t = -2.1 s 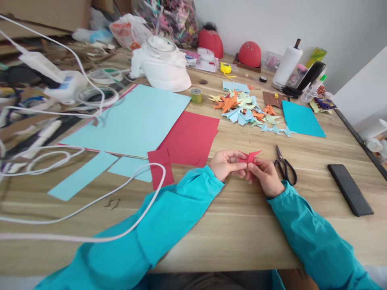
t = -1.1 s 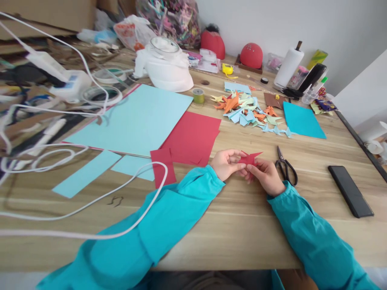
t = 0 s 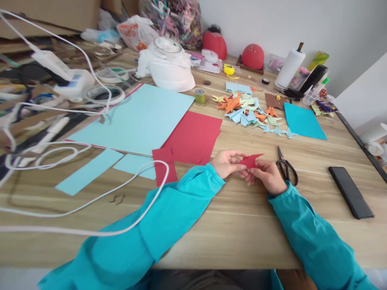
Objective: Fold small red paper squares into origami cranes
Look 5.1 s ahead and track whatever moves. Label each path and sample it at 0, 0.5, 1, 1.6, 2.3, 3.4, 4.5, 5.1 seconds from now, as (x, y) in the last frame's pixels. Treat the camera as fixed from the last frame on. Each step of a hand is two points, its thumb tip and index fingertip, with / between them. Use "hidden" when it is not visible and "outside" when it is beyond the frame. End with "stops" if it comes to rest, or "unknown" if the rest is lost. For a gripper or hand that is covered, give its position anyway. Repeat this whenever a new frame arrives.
red origami crane: (250, 161) (250, 160) (251, 158) (252, 161) (252, 159) (249, 154) stops
left hand: (251, 169)/(248, 157) (248, 165)/(248, 155) (249, 160)/(248, 154) (252, 166)/(249, 158) (252, 164)/(250, 158) (248, 158)/(249, 153) (250, 159)/(249, 158) (250, 161)/(248, 158)
right hand: (248, 168)/(246, 172) (250, 167)/(247, 171) (251, 165)/(249, 171) (248, 167)/(245, 173) (251, 164)/(247, 173) (253, 160)/(257, 158) (250, 166)/(252, 165) (248, 167)/(248, 164)

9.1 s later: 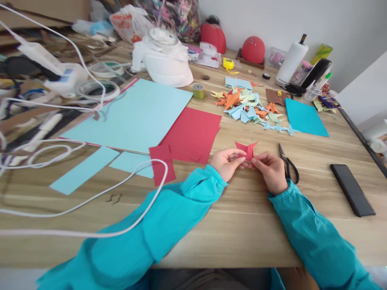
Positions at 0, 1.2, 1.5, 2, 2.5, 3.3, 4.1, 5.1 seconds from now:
red origami crane: (248, 151) (245, 153) (245, 153) (246, 153) (247, 153) (246, 156) (243, 156) (243, 158)
right hand: (252, 160)/(254, 160) (250, 161)/(253, 162) (250, 161)/(252, 162) (250, 162)/(254, 161) (251, 162)/(254, 158) (250, 165)/(250, 154) (249, 166)/(249, 156) (248, 167)/(247, 156)

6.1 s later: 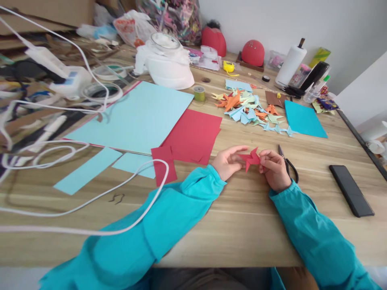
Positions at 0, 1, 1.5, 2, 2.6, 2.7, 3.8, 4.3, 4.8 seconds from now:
red origami crane: (251, 159) (247, 161) (248, 158) (246, 157) (244, 156) (243, 155) (242, 156) (247, 154) (250, 160)
left hand: (246, 166)/(250, 148) (246, 167)/(252, 163) (249, 164)/(250, 160) (250, 163)/(250, 161) (250, 161)/(245, 157) (250, 161)/(245, 157) (251, 160)/(245, 154) (251, 159)/(245, 151) (253, 163)/(249, 157)
right hand: (260, 161)/(261, 155) (256, 158)/(255, 153) (258, 158)/(258, 147) (250, 165)/(253, 161) (248, 164)/(250, 165) (247, 165)/(250, 165) (247, 166)/(247, 165) (252, 161)/(253, 164) (251, 164)/(249, 161)

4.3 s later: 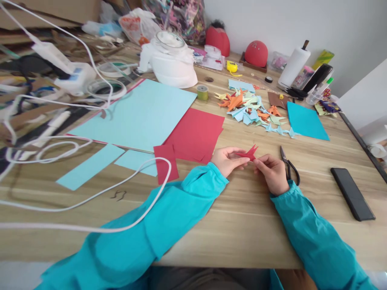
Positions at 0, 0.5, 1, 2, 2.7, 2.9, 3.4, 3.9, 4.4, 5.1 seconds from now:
red origami crane: (249, 155) (252, 161) (254, 164) (255, 167) (254, 165) (253, 163) (253, 163) (253, 165) (255, 170) (254, 172)
left hand: (254, 159)/(247, 152) (255, 163)/(251, 158) (256, 164)/(253, 160) (257, 167)/(252, 162) (253, 156)/(253, 162) (250, 151)/(251, 160) (250, 153)/(249, 164) (258, 167)/(251, 165) (255, 168)/(251, 166) (254, 168)/(253, 169)

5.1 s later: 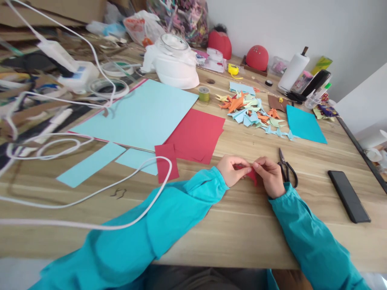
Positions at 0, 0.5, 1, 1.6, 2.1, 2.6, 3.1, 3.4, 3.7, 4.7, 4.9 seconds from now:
red origami crane: (253, 173) (252, 174) (252, 174) (249, 163) (249, 163) (248, 162) (244, 162) (242, 162) (240, 158) (247, 155) (247, 155)
left hand: (253, 169)/(252, 170) (253, 170)/(251, 171) (253, 171)/(252, 172) (252, 162)/(249, 160) (254, 166)/(251, 163) (254, 164)/(250, 162) (252, 166)/(249, 168) (253, 167)/(249, 167) (251, 160)/(246, 161) (252, 160)/(249, 153) (249, 157)/(247, 153)
right hand: (254, 164)/(255, 169) (257, 163)/(254, 171) (254, 162)/(254, 173) (248, 169)/(249, 171) (247, 171)/(250, 169) (250, 167)/(251, 170) (249, 171)/(248, 172) (250, 170)/(250, 172) (251, 168)/(251, 170) (258, 160)/(256, 161) (258, 160)/(257, 162)

